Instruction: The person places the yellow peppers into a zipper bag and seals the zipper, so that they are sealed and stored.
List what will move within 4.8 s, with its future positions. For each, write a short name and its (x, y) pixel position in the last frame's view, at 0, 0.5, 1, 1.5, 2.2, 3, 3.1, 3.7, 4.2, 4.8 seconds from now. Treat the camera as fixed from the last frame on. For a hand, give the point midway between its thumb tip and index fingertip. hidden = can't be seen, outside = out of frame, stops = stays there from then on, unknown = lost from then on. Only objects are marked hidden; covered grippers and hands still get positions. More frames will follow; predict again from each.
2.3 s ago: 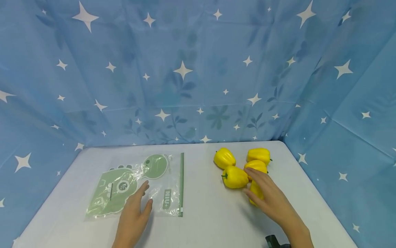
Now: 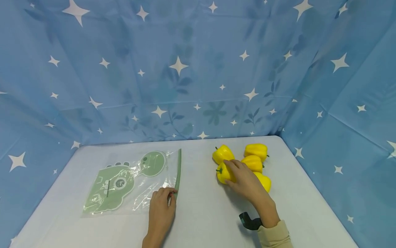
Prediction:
yellow bell pepper: (227, 174) (221, 173) (202, 174) (190, 170) (186, 173) (182, 179) (181, 180) (179, 179) (179, 177) (174, 172)
left hand: (176, 196) (177, 196) (177, 196) (178, 199) (173, 195) (170, 190) (170, 190) (176, 191) (181, 193) (182, 191)
right hand: (228, 172) (223, 170) (207, 169) (197, 168) (194, 174) (187, 180) (187, 181) (187, 181) (188, 178) (184, 174)

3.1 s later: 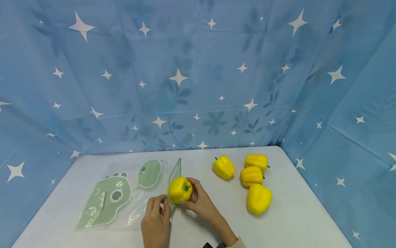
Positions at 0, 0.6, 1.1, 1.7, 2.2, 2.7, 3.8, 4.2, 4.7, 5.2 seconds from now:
clear zipper bag with green dinosaur print: (132, 193) (140, 192) (141, 195) (138, 196) stops
yellow bell pepper: (180, 190) (178, 190) (178, 187) (173, 182) (168, 182) (166, 183) stops
left hand: (169, 201) (175, 202) (180, 204) (181, 201) stops
right hand: (186, 191) (186, 191) (187, 188) (184, 184) (183, 184) (183, 183) (207, 164) (221, 160) (224, 164) (225, 166)

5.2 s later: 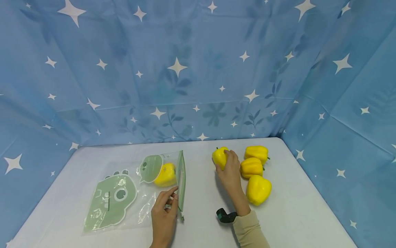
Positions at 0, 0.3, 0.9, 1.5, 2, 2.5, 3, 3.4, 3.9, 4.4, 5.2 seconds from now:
yellow bell pepper: (222, 158) (222, 158) (215, 161) (211, 163) (205, 167) (194, 175) (190, 179) (187, 181) (186, 180) (186, 182) (174, 184)
right hand: (225, 159) (225, 159) (224, 158) (220, 158) (213, 160) (200, 168) (195, 171) (190, 174) (192, 172) (192, 174) (183, 179)

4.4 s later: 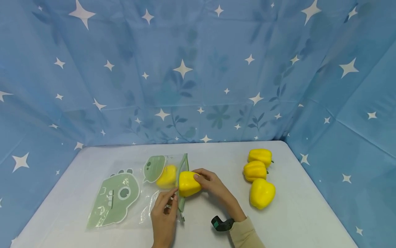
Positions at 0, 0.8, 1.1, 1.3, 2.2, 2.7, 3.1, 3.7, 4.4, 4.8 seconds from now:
yellow bell pepper: (189, 183) (177, 185) (175, 185) (172, 186) (161, 195) (152, 198) stops
right hand: (195, 176) (186, 181) (186, 182) (185, 184) (180, 191) (178, 192) (181, 190) (196, 186) (224, 171) (244, 168)

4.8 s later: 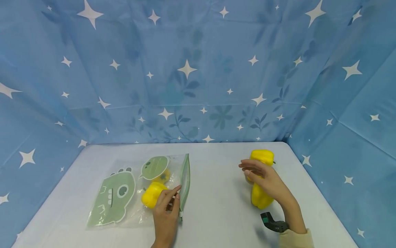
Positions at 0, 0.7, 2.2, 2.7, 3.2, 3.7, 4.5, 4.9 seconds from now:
right hand: (246, 168) (270, 164) (268, 171) (267, 172) (268, 172) (266, 174) (262, 172) (263, 172)

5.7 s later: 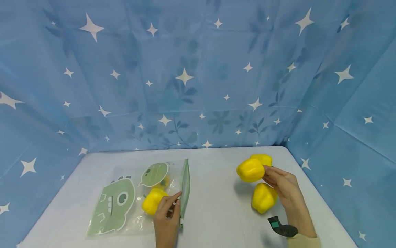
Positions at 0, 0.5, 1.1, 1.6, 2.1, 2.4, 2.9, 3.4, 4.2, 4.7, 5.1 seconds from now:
yellow bell pepper: (251, 170) (226, 178) (205, 184) (196, 188) (184, 193) (178, 197) (170, 201) (162, 204) (157, 207) stops
right hand: (265, 167) (241, 172) (219, 179) (208, 183) (198, 190) (192, 194) (186, 200) (183, 198) (180, 197) (184, 197) (189, 198)

